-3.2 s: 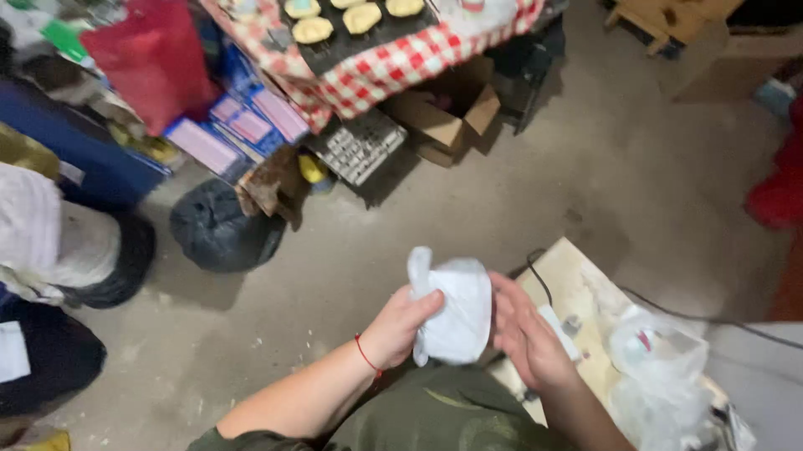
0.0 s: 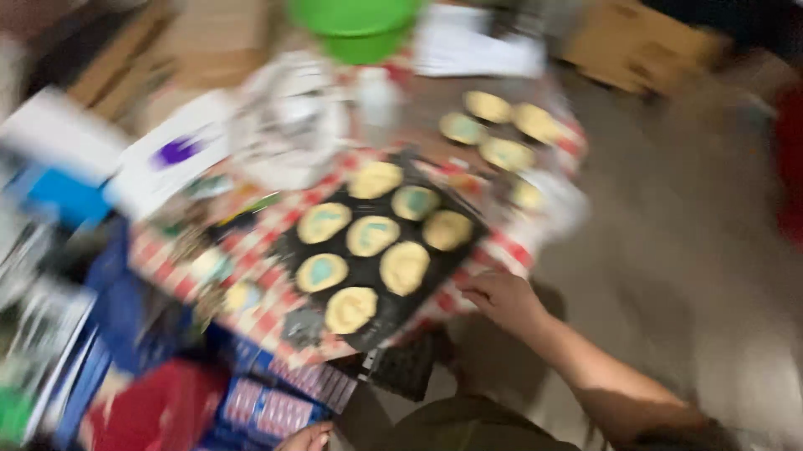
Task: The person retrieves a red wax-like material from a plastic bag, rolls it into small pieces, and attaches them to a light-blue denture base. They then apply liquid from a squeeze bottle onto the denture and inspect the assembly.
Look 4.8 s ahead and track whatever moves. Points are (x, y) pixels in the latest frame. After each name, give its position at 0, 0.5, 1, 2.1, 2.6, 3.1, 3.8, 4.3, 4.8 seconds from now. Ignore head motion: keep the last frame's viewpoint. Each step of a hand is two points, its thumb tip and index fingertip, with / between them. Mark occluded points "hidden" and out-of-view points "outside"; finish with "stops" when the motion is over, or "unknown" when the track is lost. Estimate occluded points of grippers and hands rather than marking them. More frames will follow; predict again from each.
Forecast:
right hand: (460, 289)/(461, 287) outside outside outside outside outside outside outside outside

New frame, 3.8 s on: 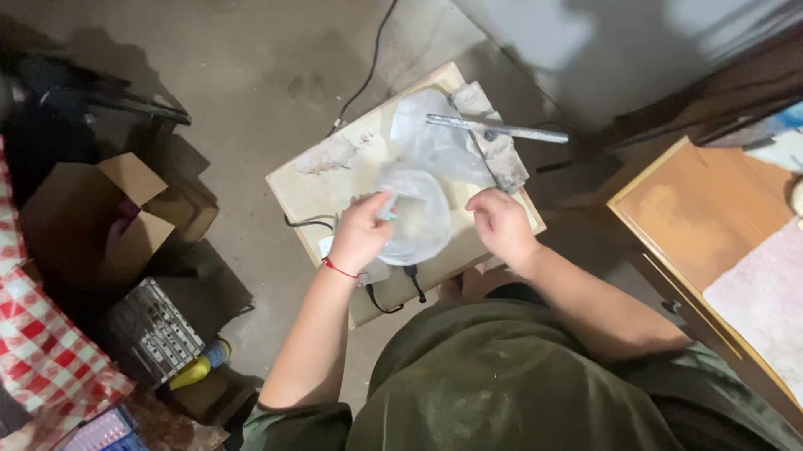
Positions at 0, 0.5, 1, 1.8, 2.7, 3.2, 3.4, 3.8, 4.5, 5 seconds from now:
clear open plastic bag: (412, 215) (450, 234) (461, 224) (452, 195) stops
light-blue and pink denture base: (381, 140) (381, 140) (435, 175) (558, 256) outside outside stops
left hand: (386, 224)/(398, 196) (434, 229)/(440, 217) (452, 234)/(452, 225) (557, 284)/(572, 265) (794, 347)/outside outside outside outside outside outside
right hand: (479, 215)/(465, 211) (476, 251)/(478, 250) (482, 224)/(473, 209) (631, 293)/(622, 282) outside outside outside outside outside outside

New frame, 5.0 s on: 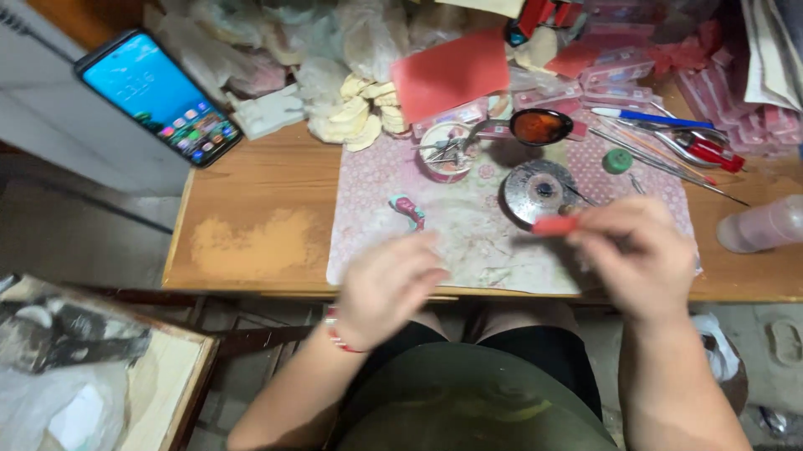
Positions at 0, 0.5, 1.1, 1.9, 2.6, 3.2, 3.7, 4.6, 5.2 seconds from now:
red wax strip: (556, 225) (569, 180) (547, 195) (487, 153) (522, 217) (560, 180) (535, 186) (527, 194) (562, 177)
left hand: (440, 277)/(433, 252) (416, 268)/(400, 174) (477, 243)/(476, 185) (494, 158)/(488, 148) (519, 217)/(511, 211) (471, 159)/(479, 149) (471, 156)/(479, 149) (515, 197)/(514, 182) (494, 183)/(499, 150)
right hand: (574, 233)/(584, 224) (581, 191)/(617, 164) (555, 206)/(581, 201) (677, 170)/(676, 164) (530, 224)/(532, 221) (575, 191)/(610, 172) (556, 193)/(592, 174) (544, 213)/(557, 193) (574, 192)/(584, 180)

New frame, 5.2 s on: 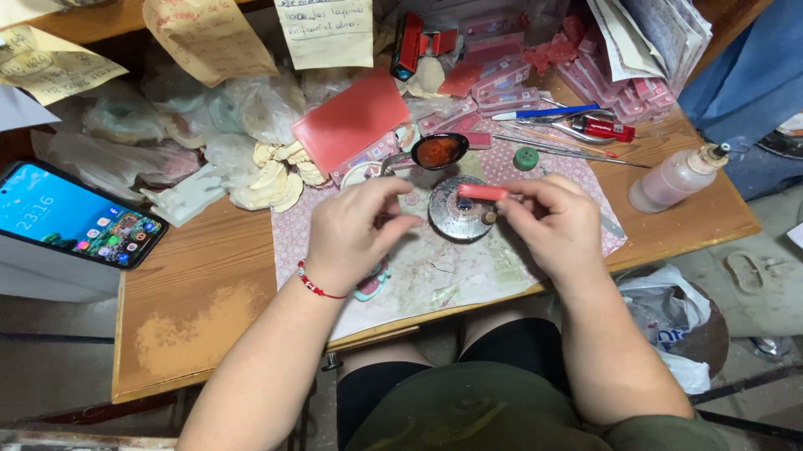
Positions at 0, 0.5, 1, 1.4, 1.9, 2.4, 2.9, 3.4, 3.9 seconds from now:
red wax strip: (482, 192) (456, 208) (476, 201) (455, 243) (448, 237) (454, 226) (496, 194) (464, 221) (447, 237)
left hand: (419, 216)/(412, 186) (406, 207)/(398, 185) (406, 207)/(396, 185) (432, 239)/(435, 231) (432, 244)/(433, 227) (432, 234)/(435, 215) (415, 219)/(418, 203) (428, 228)/(427, 215) (432, 243)/(431, 226)
right hand: (497, 202)/(501, 190) (482, 210)/(482, 195) (499, 206)/(500, 192) (478, 251)/(480, 238) (472, 248)/(476, 228) (477, 231)/(480, 221) (512, 205)/(514, 191) (493, 226)/(491, 214) (473, 248)/(466, 243)

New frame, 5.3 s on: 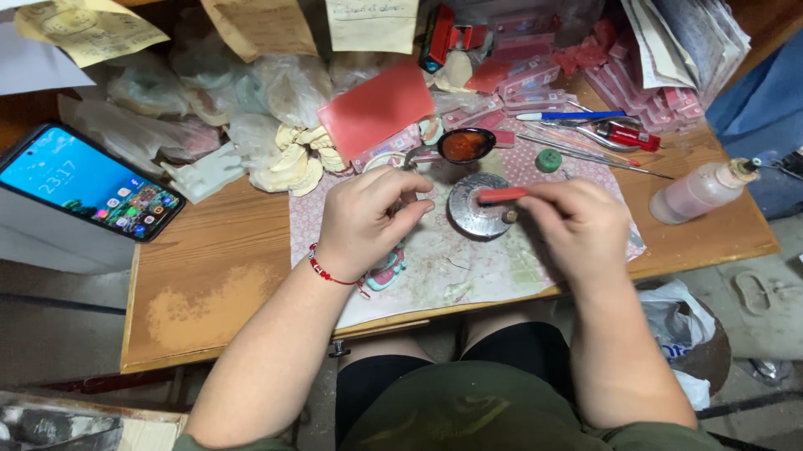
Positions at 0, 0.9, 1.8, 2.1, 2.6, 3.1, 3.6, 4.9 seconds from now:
red wax strip: (502, 194) (469, 230) (514, 194) (392, 284) (372, 280) (372, 279) (382, 282) (541, 247)
flat metal wax knife: (604, 208) (604, 208) (604, 208) (604, 208) (604, 208) (604, 208) (604, 208) (592, 188)
left hand: (430, 199)/(430, 189) (451, 230)/(452, 222) (394, 189)/(383, 172) (391, 301)/(380, 263) (368, 292)/(363, 274) (372, 285)/(369, 267) (377, 283)/(380, 275) (531, 257)/(524, 251)
right hand: (521, 196)/(523, 190) (495, 240)/(506, 219) (531, 200)/(535, 197) (425, 282)/(420, 273) (399, 278)/(384, 258) (394, 274)/(383, 265) (399, 283)/(392, 272) (617, 219)/(613, 205)

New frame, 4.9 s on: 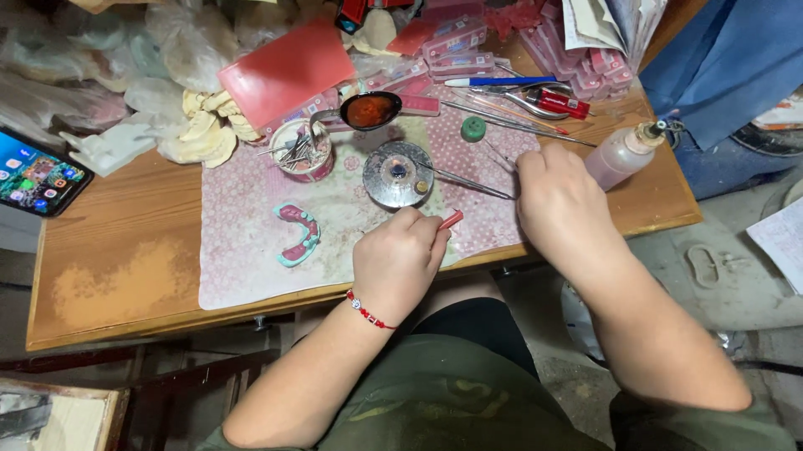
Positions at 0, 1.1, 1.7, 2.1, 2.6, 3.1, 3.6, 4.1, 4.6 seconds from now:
red wax strip: (449, 222) (454, 220) (443, 229) (252, 194) (248, 204) stops
small red wax piece: hidden hidden (459, 217) (459, 217) (460, 220) (375, 272) hidden hidden hidden
flat metal wax knife: (504, 160) (459, 235) (449, 225) (503, 173) (517, 182) stops
left hand: (442, 232)/(436, 226) (447, 233)/(436, 239) (440, 238)/(434, 237) (259, 199)/(246, 192) (318, 231)/(313, 220) (377, 287)/(379, 272) (331, 294)/(334, 279) (321, 296)/(323, 288) (328, 299)/(327, 289)
right hand: (533, 192)/(529, 178) (493, 266)/(467, 237) (485, 259)/(466, 233) (518, 189)/(519, 180) (461, 224)/(460, 213) (374, 289)/(365, 262) (316, 302)/(307, 275) (294, 304)/(289, 280) (294, 307)/(291, 285)

